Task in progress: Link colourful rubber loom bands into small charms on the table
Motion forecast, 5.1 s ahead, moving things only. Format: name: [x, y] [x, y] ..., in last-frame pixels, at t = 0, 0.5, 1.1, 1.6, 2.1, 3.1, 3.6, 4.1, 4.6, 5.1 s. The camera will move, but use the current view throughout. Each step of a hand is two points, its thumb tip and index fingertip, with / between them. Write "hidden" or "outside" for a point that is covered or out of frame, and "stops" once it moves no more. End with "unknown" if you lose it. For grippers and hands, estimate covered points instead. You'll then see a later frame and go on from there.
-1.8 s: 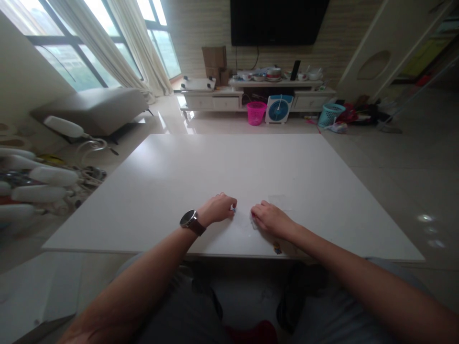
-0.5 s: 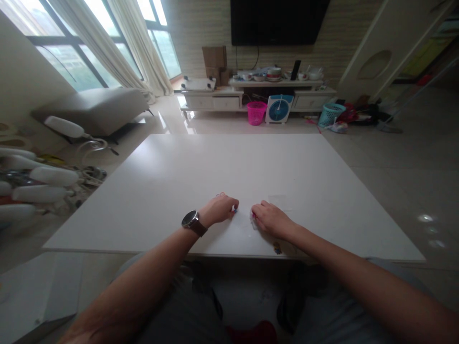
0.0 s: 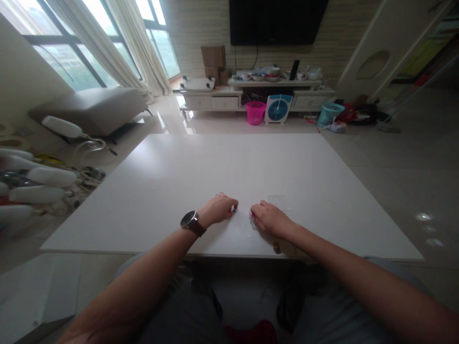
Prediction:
left hand: [232, 212]/[236, 211] [232, 211]/[235, 211] [232, 212]/[236, 211] [233, 214]/[238, 207] [236, 210]/[241, 207] [250, 216]/[244, 218] [247, 215]/[242, 219] [245, 214]/[241, 219] [247, 214]/[244, 219] [250, 215]/[242, 218]

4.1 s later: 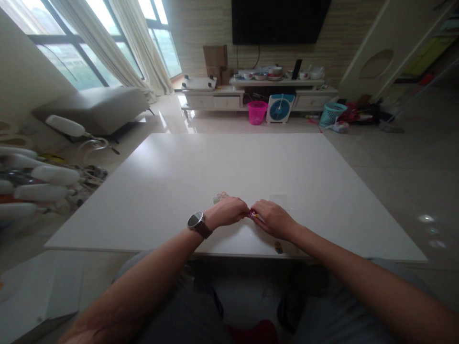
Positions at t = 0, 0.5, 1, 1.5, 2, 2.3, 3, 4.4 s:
small pink charm: [252, 213] [252, 212] [252, 213] [253, 212] [251, 212] [251, 211] [243, 200] [232, 213]
left hand: [247, 214]/[243, 219] [249, 214]/[245, 218] [252, 214]/[244, 218] [248, 214]/[245, 219] [250, 213]/[248, 216] [251, 213]/[250, 216] [245, 202]/[250, 203] [234, 215]/[238, 210]
right hand: [251, 216]/[253, 216] [251, 216]/[254, 215] [252, 215]/[254, 215] [251, 216]/[254, 216] [253, 213]/[256, 216] [253, 212]/[256, 215] [256, 212]/[255, 212] [260, 211]/[260, 213]

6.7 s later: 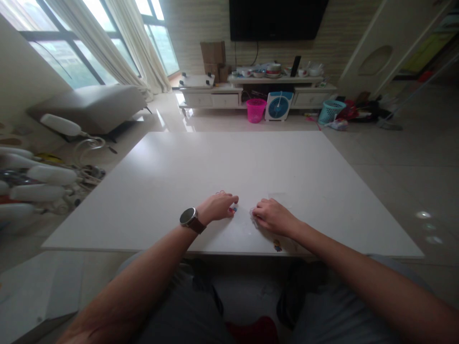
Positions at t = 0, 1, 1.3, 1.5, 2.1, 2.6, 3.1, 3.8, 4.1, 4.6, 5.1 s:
small yellow charm: hidden [250, 209] [245, 209] [241, 214] [238, 215] [237, 213] hidden hidden hidden [237, 212] [237, 212]
small magenta charm: hidden hidden [254, 212] [254, 212] [254, 212] [254, 212] [254, 212] [255, 211] [252, 208] [234, 197] [232, 202]
left hand: [232, 212]/[236, 206] [250, 211]/[249, 209] [242, 211]/[246, 212] [237, 214]/[239, 217] [237, 216]/[240, 216] [235, 212]/[238, 215] [232, 209]/[237, 214] [236, 211]/[242, 210] [244, 212]/[249, 207] [238, 200]/[240, 200] [232, 201]/[235, 204]
right hand: [256, 218]/[258, 219] [253, 211]/[249, 209] [255, 208]/[253, 204] [256, 208]/[253, 204] [256, 207]/[254, 205] [257, 206]/[255, 205] [257, 218]/[254, 219] [256, 217]/[254, 219] [257, 212]/[251, 214] [258, 210]/[253, 209] [259, 209]/[254, 208]

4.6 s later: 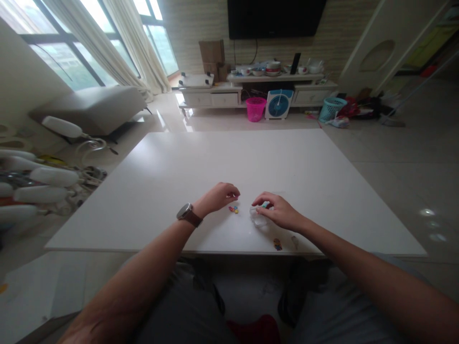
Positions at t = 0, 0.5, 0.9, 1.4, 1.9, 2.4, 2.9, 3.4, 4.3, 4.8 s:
left hand: [238, 199]/[240, 200] [232, 200]/[235, 203] [228, 202]/[235, 206] [231, 209]/[239, 207] [236, 212]/[239, 213] [237, 211]/[239, 212] [234, 212]/[240, 211] [236, 210]/[240, 212] [241, 210]/[246, 203] [254, 210]/[252, 208]
right hand: [258, 209]/[252, 208] [258, 208]/[254, 207] [259, 208]/[254, 208] [265, 206]/[261, 207] [261, 218]/[261, 219] [259, 218]/[260, 220] [262, 215]/[260, 218] [262, 216]/[260, 218] [259, 211]/[253, 211] [254, 207]/[255, 206]

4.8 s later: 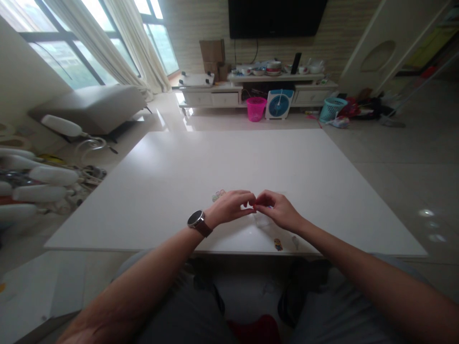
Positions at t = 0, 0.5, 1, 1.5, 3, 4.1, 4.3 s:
small orange charm: [255, 205] [255, 205] [255, 202] [255, 203] [232, 193] [238, 200] [238, 201]
left hand: [255, 211]/[253, 208] [255, 207]/[254, 207] [255, 204]/[256, 203] [256, 206]/[258, 205] [233, 196]/[238, 197] [233, 201]/[243, 202] [233, 202]/[242, 203]

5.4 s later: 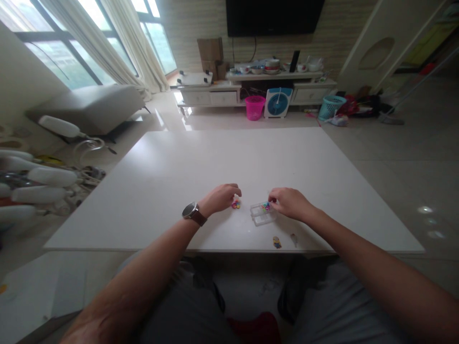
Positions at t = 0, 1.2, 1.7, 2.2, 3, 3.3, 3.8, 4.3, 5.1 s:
small blue charm: [266, 204] [266, 203] [258, 203] [247, 198] [225, 211] [223, 213] [225, 217] stops
left hand: [229, 197]/[241, 199] [234, 199]/[243, 201] [257, 212]/[255, 205] [245, 201]/[248, 200] [220, 215]/[225, 213] [219, 215]/[225, 213] [221, 220]/[223, 219] stops
right hand: [272, 203]/[271, 206] [270, 203]/[271, 205] [258, 204]/[260, 206] [258, 201]/[259, 202] [260, 201]/[258, 201] [261, 200]/[260, 200] [264, 200]/[262, 201] [268, 207]/[267, 209] [267, 206]/[266, 209]

